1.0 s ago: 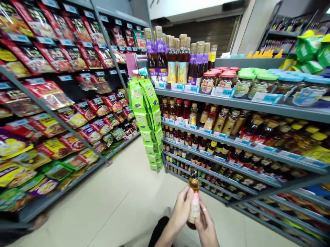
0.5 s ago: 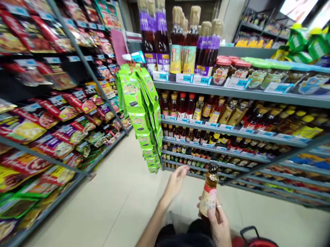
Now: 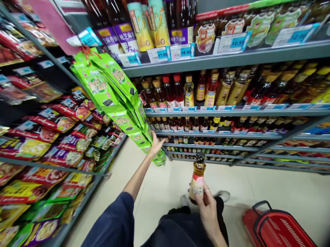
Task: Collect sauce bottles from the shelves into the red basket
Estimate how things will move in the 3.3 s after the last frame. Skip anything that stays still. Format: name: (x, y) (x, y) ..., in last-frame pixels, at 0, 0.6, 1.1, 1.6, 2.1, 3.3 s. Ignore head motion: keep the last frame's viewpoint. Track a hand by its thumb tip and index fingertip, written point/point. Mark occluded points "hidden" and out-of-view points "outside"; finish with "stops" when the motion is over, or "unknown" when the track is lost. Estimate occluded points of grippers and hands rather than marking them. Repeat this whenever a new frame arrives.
amber sauce bottle with black cap and cream-pink label: (197, 180) (201, 165) (185, 175) (182, 170) (183, 174) (179, 179)
left hand: (165, 137)/(153, 130) (180, 150)/(182, 149) (181, 180)/(185, 173) (177, 180)/(181, 171) (178, 179)/(182, 171) (174, 186)/(180, 175)
right hand: (196, 193)/(198, 178) (202, 176)/(202, 163) (185, 186)/(187, 172) (184, 186)/(184, 172) (187, 186)/(188, 171) (183, 192)/(183, 175)

